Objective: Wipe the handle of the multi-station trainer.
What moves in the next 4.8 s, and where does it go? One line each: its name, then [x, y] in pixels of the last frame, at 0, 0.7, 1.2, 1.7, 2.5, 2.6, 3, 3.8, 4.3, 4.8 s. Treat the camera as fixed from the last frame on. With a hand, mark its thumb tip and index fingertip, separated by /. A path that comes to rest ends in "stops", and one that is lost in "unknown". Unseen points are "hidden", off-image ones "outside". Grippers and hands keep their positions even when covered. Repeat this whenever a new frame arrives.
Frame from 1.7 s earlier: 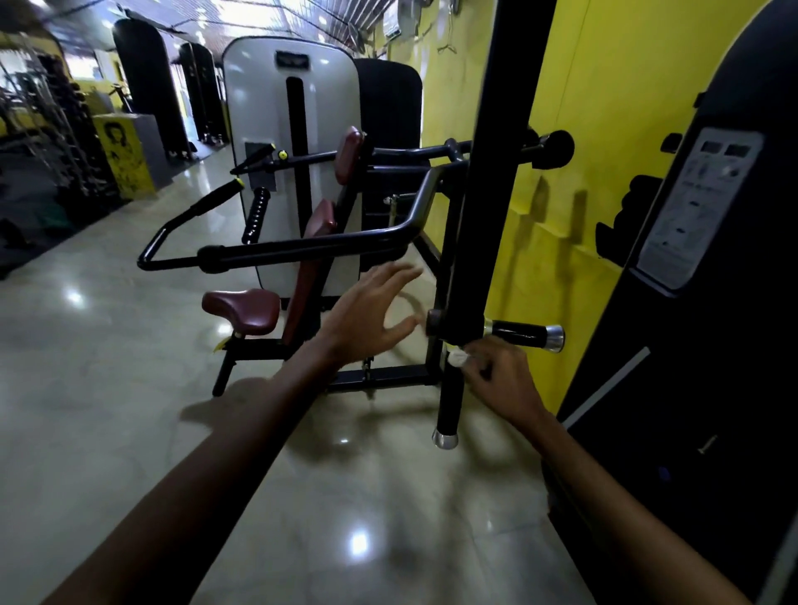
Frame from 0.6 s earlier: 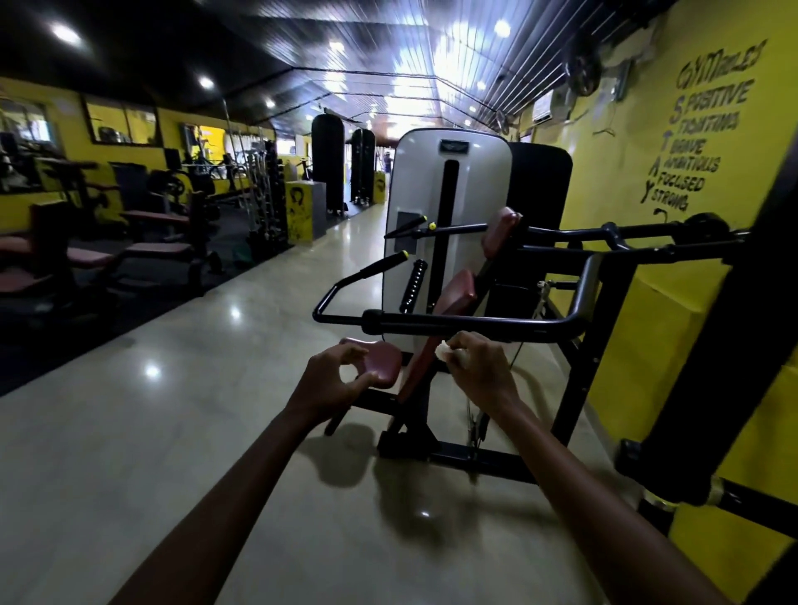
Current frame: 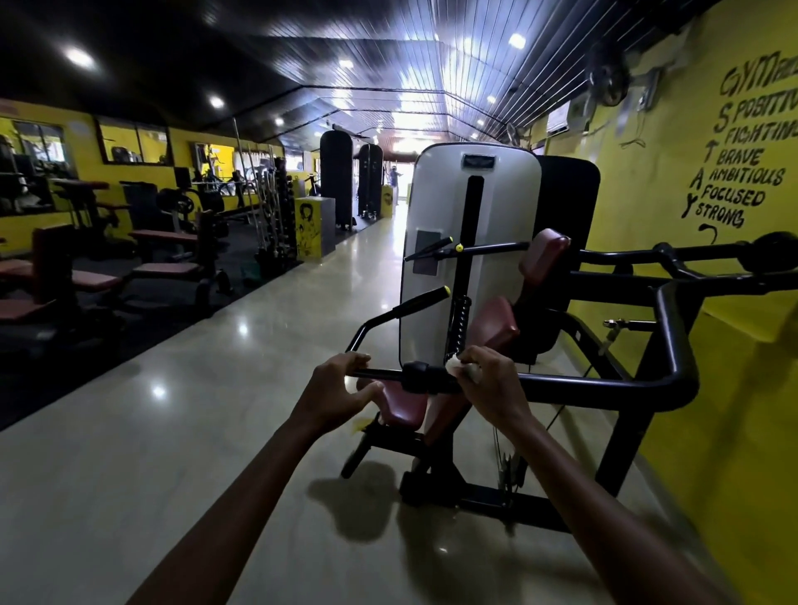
small white wipe: [454, 367] [440, 321] [425, 311] [410, 298] [397, 307] [403, 300] [427, 288] [434, 289] hidden hidden
left hand: [379, 384]/[369, 357] [380, 344]/[368, 322] [378, 335]/[367, 312] [381, 349]/[370, 312] [382, 332]/[374, 312] stops
right hand: [458, 367]/[461, 362] [444, 322]/[447, 321] [428, 310]/[430, 311] [413, 298]/[411, 298] [402, 310]/[404, 314] [410, 304]/[413, 309] [426, 299]/[424, 298] [443, 301]/[438, 303] [396, 297]/[392, 301] [428, 292]/[423, 295]

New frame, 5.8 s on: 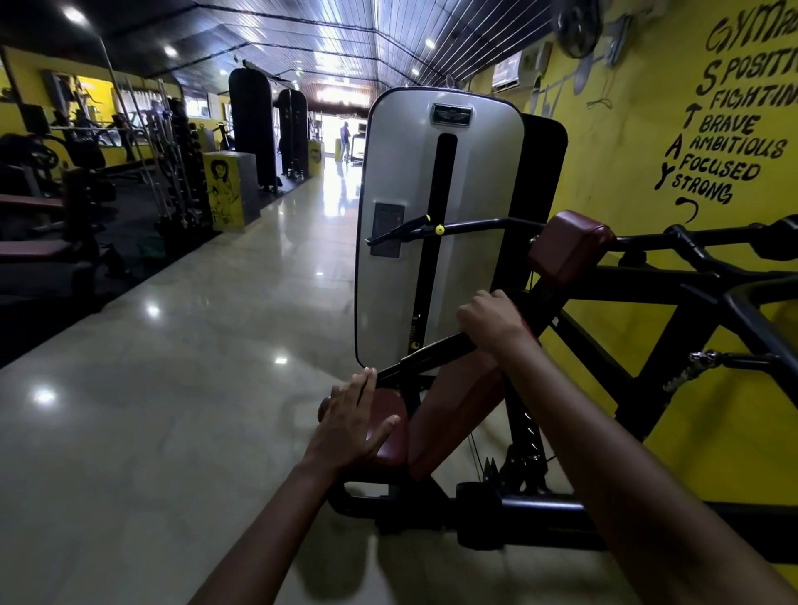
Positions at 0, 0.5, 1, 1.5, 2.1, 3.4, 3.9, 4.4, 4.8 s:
small white wipe: hidden [409, 366] [408, 377] [407, 389] [489, 324] hidden [443, 328] [458, 283] [443, 289]
left hand: [398, 419]/[372, 368] [397, 421]/[372, 369] [400, 421]/[372, 371] [401, 423]/[372, 370] [401, 422]/[371, 371] [399, 422]/[372, 370] [400, 423]/[372, 372] [402, 414]/[372, 367] [434, 416]/[383, 380]
right hand: [469, 319]/[466, 322] [412, 383]/[408, 379] [466, 367]/[464, 366] [412, 389]/[416, 395] [493, 341]/[489, 334] [405, 334]/[442, 349] [442, 329]/[445, 331] [459, 277]/[453, 280] [444, 287]/[438, 289]

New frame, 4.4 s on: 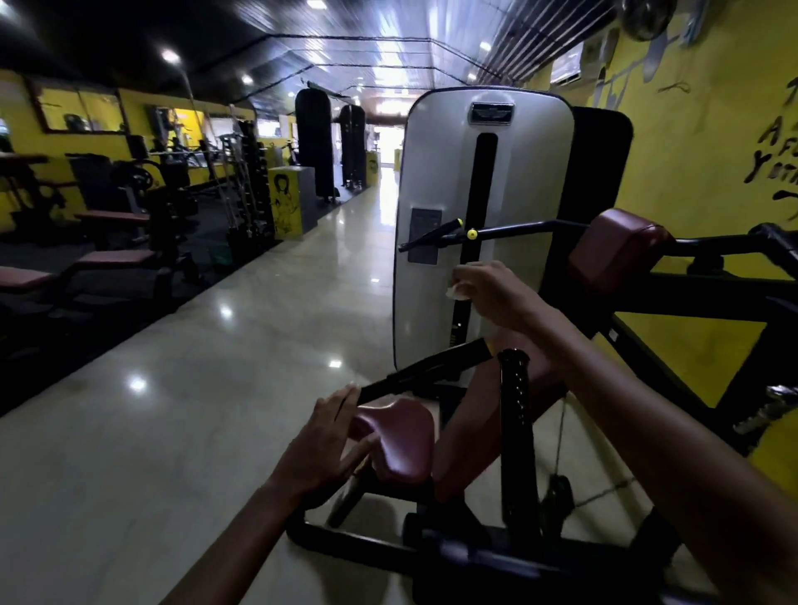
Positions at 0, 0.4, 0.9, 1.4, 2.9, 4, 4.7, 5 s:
small white wipe: [456, 292] [438, 298] [453, 352] [468, 367] hidden hidden hidden hidden
left hand: [376, 436]/[356, 381] [407, 443]/[361, 396] [466, 485]/[401, 450] [525, 507]/[413, 485] [564, 558]/[487, 529] [562, 566]/[479, 516] [540, 558]/[467, 517] [534, 558]/[460, 514]
right hand: [458, 285]/[451, 288] [439, 296]/[433, 298] [461, 345]/[448, 351] [476, 365]/[466, 370] [531, 433]/[499, 434] [529, 406]/[503, 403] [523, 531]/[505, 528] [545, 480]/[516, 471]

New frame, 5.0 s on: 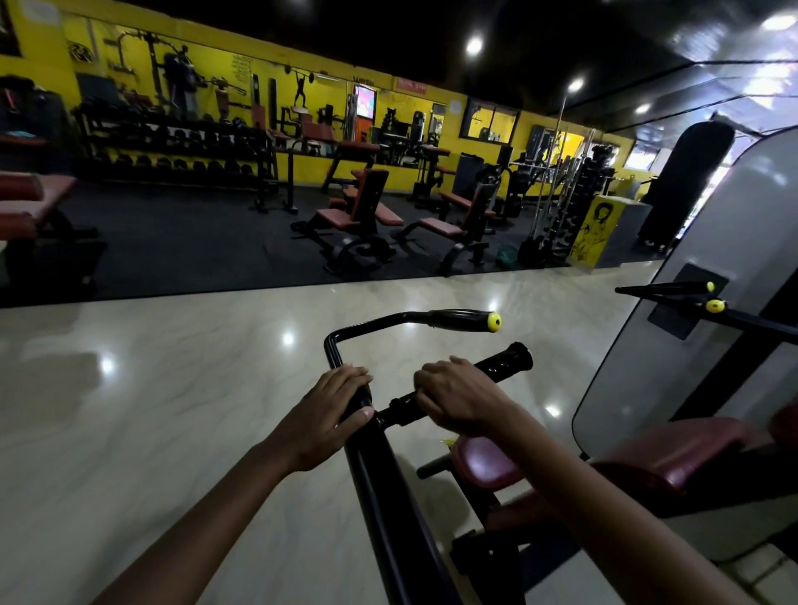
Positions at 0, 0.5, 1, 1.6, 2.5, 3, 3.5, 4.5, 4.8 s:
small white wipe: hidden hidden hidden [517, 354] [514, 374] [422, 404] [503, 343] [332, 269] [331, 244]
left hand: [370, 408]/[374, 376] [370, 408]/[375, 377] [368, 407]/[374, 376] [368, 408]/[375, 376] [366, 408]/[375, 378] [368, 407]/[375, 378] [367, 399]/[370, 375] [267, 291]/[265, 273] [275, 257]/[273, 240]
right hand: [416, 386]/[428, 395] [469, 359]/[485, 374] [418, 438]/[397, 404] [507, 376]/[490, 352] [526, 386]/[515, 379] [441, 412]/[431, 406] [508, 349]/[505, 345] [337, 267]/[332, 264] [333, 238]/[330, 236]

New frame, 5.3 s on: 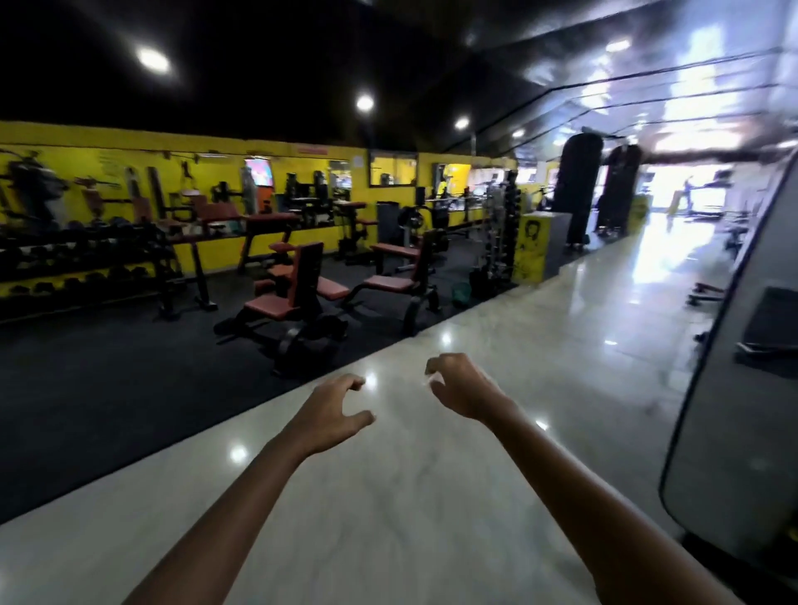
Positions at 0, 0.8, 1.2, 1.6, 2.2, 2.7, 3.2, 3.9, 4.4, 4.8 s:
small white wipe: [433, 379] [629, 331] [688, 328] [766, 323] outside outside outside outside outside outside
left hand: [375, 414]/[365, 383] [539, 328]/[546, 310] [600, 308]/[608, 297] [662, 299]/[679, 290] [766, 314]/[796, 308] outside outside outside outside outside
right hand: [435, 375]/[428, 376] [632, 328]/[635, 335] [689, 326]/[686, 325] [766, 322]/[762, 325] outside outside outside outside outside outside

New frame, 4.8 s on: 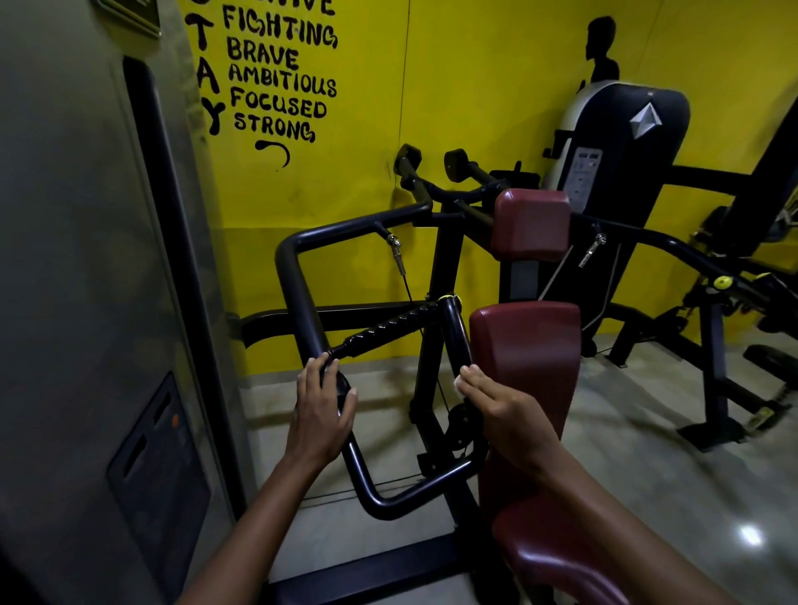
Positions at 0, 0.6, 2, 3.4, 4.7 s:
small white wipe: [459, 384] [444, 320] [473, 346] [450, 310] [439, 302]
right hand: [477, 402]/[461, 381] [457, 336]/[444, 325] [476, 346]/[466, 343] [464, 326]/[452, 303] [450, 331]/[437, 333]

